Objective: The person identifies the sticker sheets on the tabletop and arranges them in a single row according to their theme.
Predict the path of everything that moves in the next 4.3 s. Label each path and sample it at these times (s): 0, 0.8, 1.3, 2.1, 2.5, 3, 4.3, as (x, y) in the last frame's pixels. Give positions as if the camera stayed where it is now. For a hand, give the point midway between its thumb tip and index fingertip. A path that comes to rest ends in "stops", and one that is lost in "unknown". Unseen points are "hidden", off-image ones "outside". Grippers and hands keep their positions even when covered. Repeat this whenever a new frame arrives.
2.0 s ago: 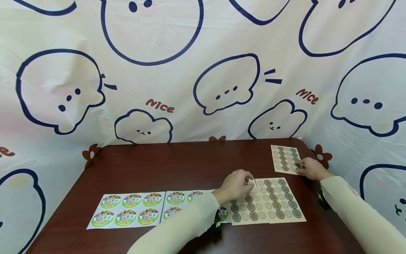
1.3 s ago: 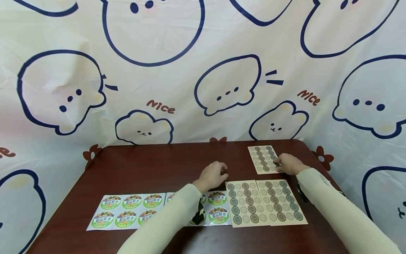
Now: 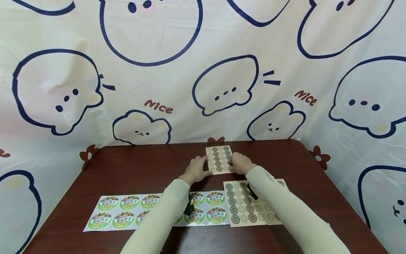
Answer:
right hand: (227, 169) (220, 162) stops

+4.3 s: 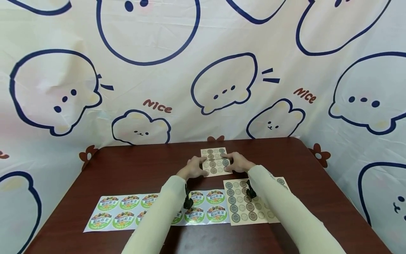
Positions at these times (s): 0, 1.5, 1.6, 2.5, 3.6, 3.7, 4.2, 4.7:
beige sheet of round stickers: (216, 162) (224, 160) (225, 160) (234, 164) (249, 170) (250, 170) (259, 173) (266, 175)
left hand: (203, 165) (209, 157) (210, 157) (220, 161) (233, 168) (235, 168) (242, 171) (249, 174)

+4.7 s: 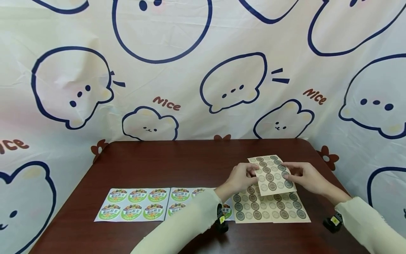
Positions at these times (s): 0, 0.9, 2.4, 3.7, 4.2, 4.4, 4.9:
beige sheet of round stickers: (272, 175) (281, 176) (298, 188) (315, 193) (317, 194) stops
left hand: (255, 173) (264, 174) (279, 185) (299, 196) (301, 201) (301, 203) (301, 205)
right hand: (278, 169) (288, 170) (304, 184) (322, 190) (323, 192) stops

